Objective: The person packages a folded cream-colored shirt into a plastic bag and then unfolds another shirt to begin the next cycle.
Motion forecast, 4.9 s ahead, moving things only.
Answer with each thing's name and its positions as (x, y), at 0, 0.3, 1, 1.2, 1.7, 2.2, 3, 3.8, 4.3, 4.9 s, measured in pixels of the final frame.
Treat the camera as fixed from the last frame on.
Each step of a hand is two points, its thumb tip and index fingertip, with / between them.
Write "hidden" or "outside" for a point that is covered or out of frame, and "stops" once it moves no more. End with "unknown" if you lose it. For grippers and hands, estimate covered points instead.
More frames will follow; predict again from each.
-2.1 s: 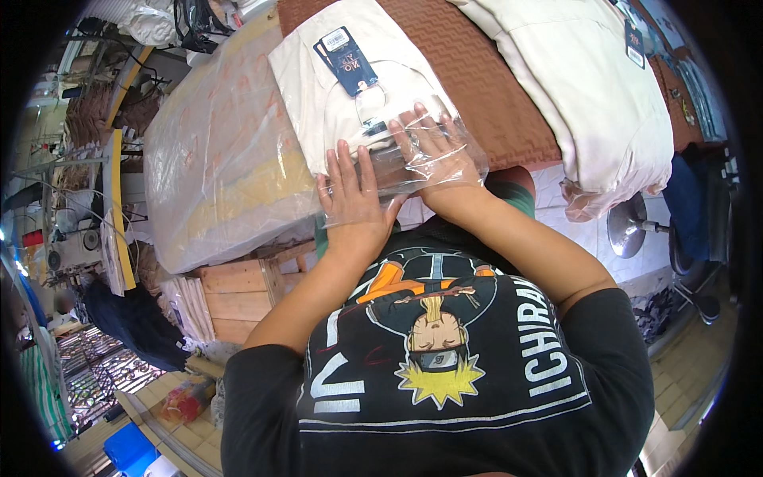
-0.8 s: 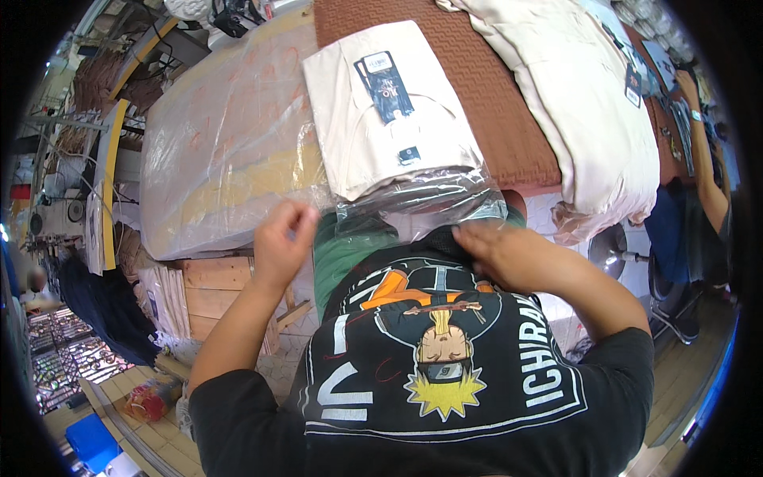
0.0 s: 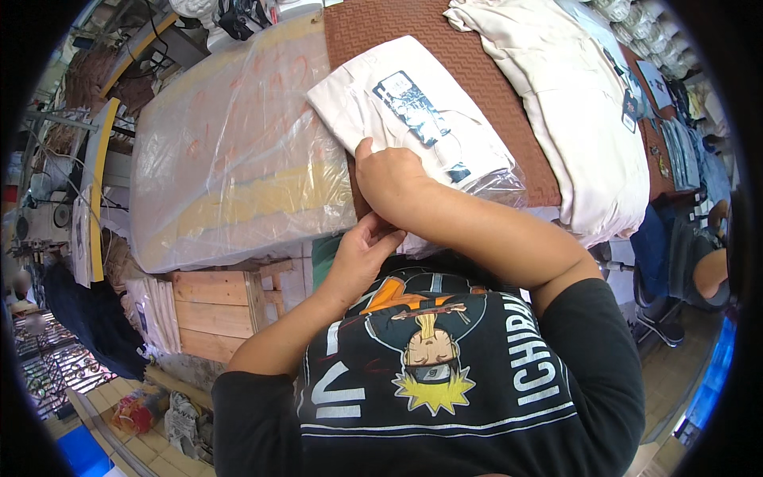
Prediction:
folded cream shirt in clear plastic bag: (415, 123) (426, 84) (418, 99) (420, 96) (422, 98) (423, 102) (423, 112) (435, 108) (427, 99) (417, 114)
left hand: (395, 226)/(399, 210) (337, 135)/(364, 135) (371, 132)/(350, 102) (438, 175)/(441, 145) (435, 163)/(432, 155) (438, 202)/(440, 183) (443, 209)/(443, 201) (456, 166)/(459, 154) (477, 129)/(476, 122) (385, 84)/(369, 53)
right hand: (369, 188)/(376, 155) (425, 24)/(414, 18) (510, 131)/(505, 125) (512, 134)/(507, 124) (485, 212)/(477, 193) (493, 192)/(492, 173) (488, 204)/(487, 199) (508, 211)/(513, 203) (423, 124)/(433, 86) (383, 114)/(388, 74)

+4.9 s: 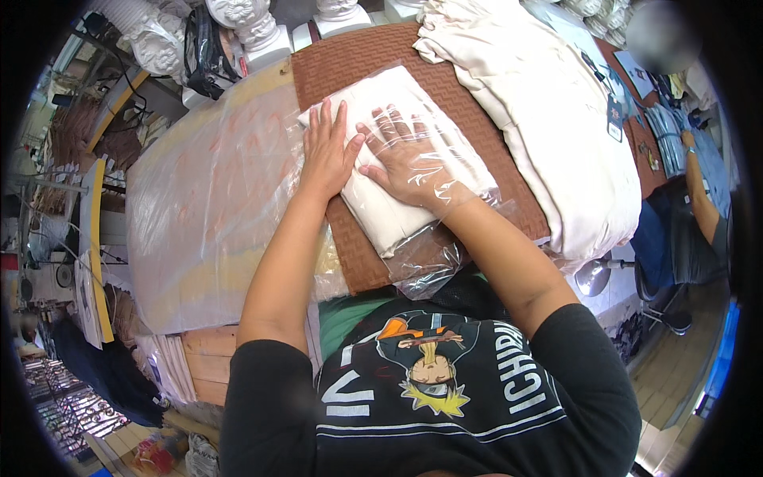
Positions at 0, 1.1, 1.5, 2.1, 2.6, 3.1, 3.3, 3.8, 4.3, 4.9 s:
folded cream shirt in clear plastic bag: (399, 161) (397, 159) (393, 169) (389, 178) (395, 178) (395, 174) (396, 176) (390, 176) (396, 174) (395, 166)
left hand: (364, 136)/(344, 102) (409, 154)/(386, 115) (411, 86)/(418, 80) (412, 96)/(412, 92) (413, 106)/(419, 104) (416, 106)/(415, 102) (416, 107)/(416, 105) (412, 108)/(414, 104) (428, 99)/(429, 92) (422, 136)/(424, 108)
right hand: (364, 168)/(365, 124) (405, 174)/(424, 133) (403, 178)/(424, 137) unknown

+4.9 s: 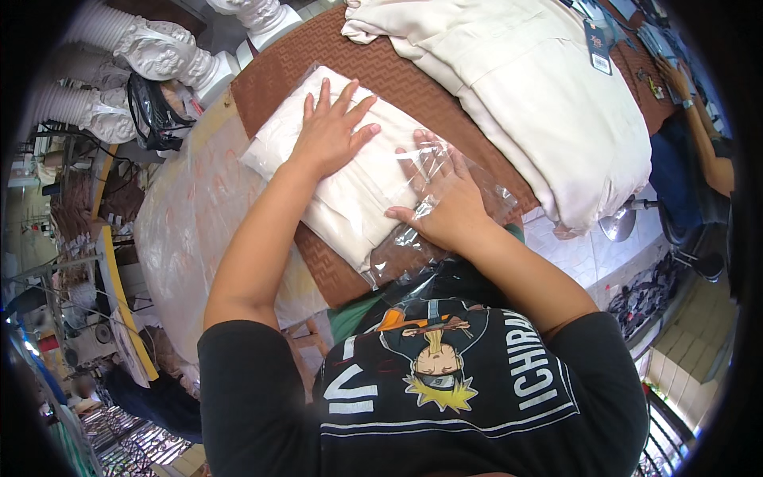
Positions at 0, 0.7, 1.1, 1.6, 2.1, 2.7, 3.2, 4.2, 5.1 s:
folded cream shirt in clear plastic bag: (352, 167) (357, 169) (355, 162) (346, 159) (344, 165) (325, 148) (350, 157) (348, 139) (344, 131)
left hand: (373, 127)/(369, 96) (345, 242)/(349, 251) (344, 236)/(319, 221) (308, 236)/(313, 242) (304, 259)/(294, 240) (248, 231)/(246, 212) (126, 99)/(154, 83) (297, 228)/(292, 204) (305, 215)/(301, 203)
right hand: (392, 210)/(406, 147) (456, 169)/(462, 140) (451, 148)/(464, 160) (440, 178)/(450, 189) (463, 182)/(464, 173) (436, 118)/(414, 104) outside (464, 168)/(456, 143) (440, 166)/(439, 152)

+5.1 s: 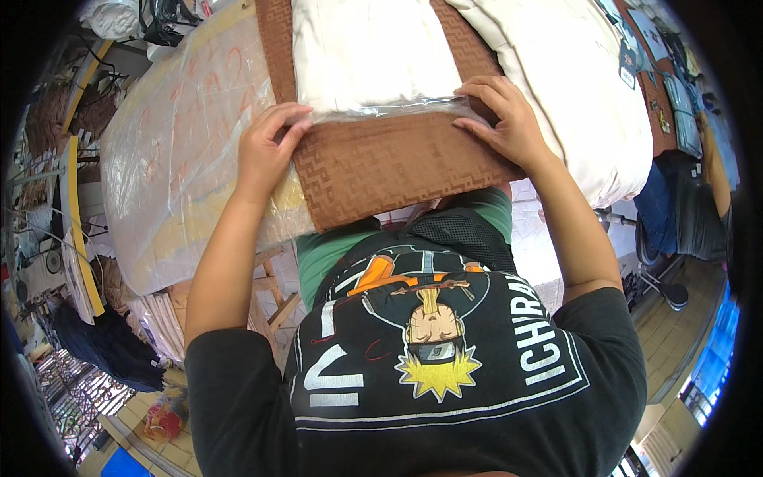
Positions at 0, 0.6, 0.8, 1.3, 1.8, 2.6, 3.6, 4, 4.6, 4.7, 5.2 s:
left hand: (306, 125)/(305, 112) (295, 111)/(303, 114) (294, 102)/(305, 111) (296, 83)/(303, 79) (290, 72)/(298, 68) (277, 71)/(278, 61) (353, 81)/(342, 81) (349, 68)/(340, 65) (339, 46)/(353, 35) (352, 37)/(361, 40) (352, 62)/(353, 55)
right hand: (466, 108)/(469, 94) (470, 90)/(465, 90) (463, 83)/(463, 90) (462, 84)/(465, 92) (452, 54)/(450, 58) (461, 55)/(461, 56) (455, 53)/(456, 52) (396, 53)/(397, 20) (367, 56)/(367, 51) stops

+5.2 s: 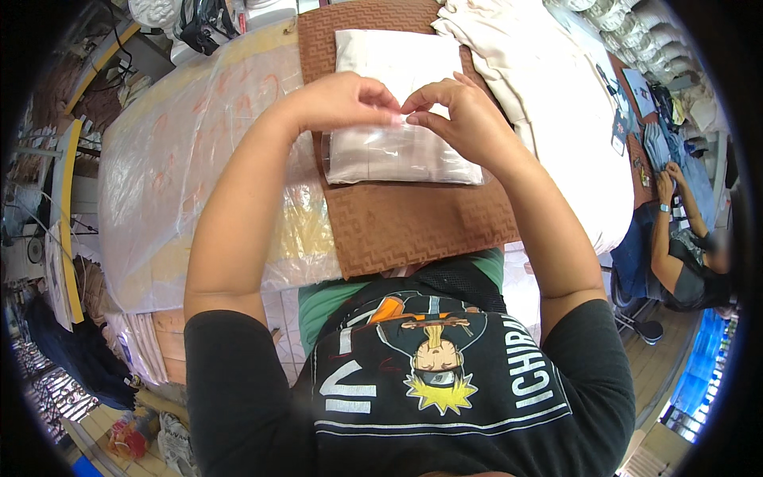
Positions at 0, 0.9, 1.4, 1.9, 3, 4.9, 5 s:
folded cream shirt in clear plastic bag: (402, 110) (416, 122) (426, 162) (424, 161) (414, 162) (472, 29) (470, 23)
left hand: (400, 121)/(394, 112) (399, 212)/(406, 193) (401, 276)/(408, 253) (395, 269)/(402, 261) (339, 240)/(355, 214) outside outside
right hand: (413, 117)/(412, 112) (451, 212)/(448, 202) (453, 275)/(452, 257) (449, 265)/(445, 259) (480, 242)/(488, 199) (617, 29)/(602, 11) (607, 40)/(592, 23)

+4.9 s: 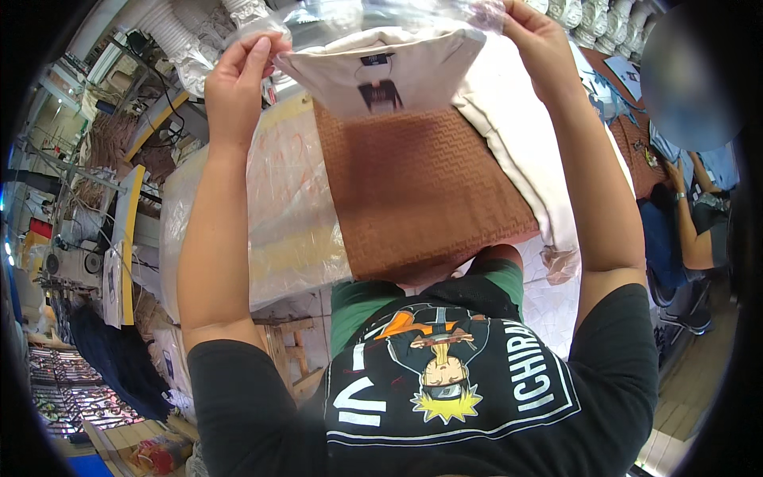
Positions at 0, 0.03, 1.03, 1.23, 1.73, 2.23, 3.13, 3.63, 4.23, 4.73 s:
folded cream shirt in clear plastic bag: (384, 74) (380, 71) (410, 160) (411, 158) (412, 176) (411, 177) (417, 174) (407, 163) stops
left hand: (264, 41)/(277, 36) (269, 57)/(282, 52) (360, 243)/(369, 230) (361, 235)/(368, 228) (361, 213)/(366, 216) (354, 192)/(358, 190) (385, 184)/(378, 161) (424, 215)/(417, 179) (407, 153)/(389, 129) (411, 154)/(393, 128)
right hand: (493, 16)/(483, 9) (491, 30)/(480, 23) (481, 224)/(470, 212) (477, 218)/(469, 208) (476, 194)/(473, 201) (474, 175)/(474, 179) (469, 172)/(470, 174) (425, 222)/(427, 179) (414, 142)/(420, 116) (416, 147)/(421, 118)

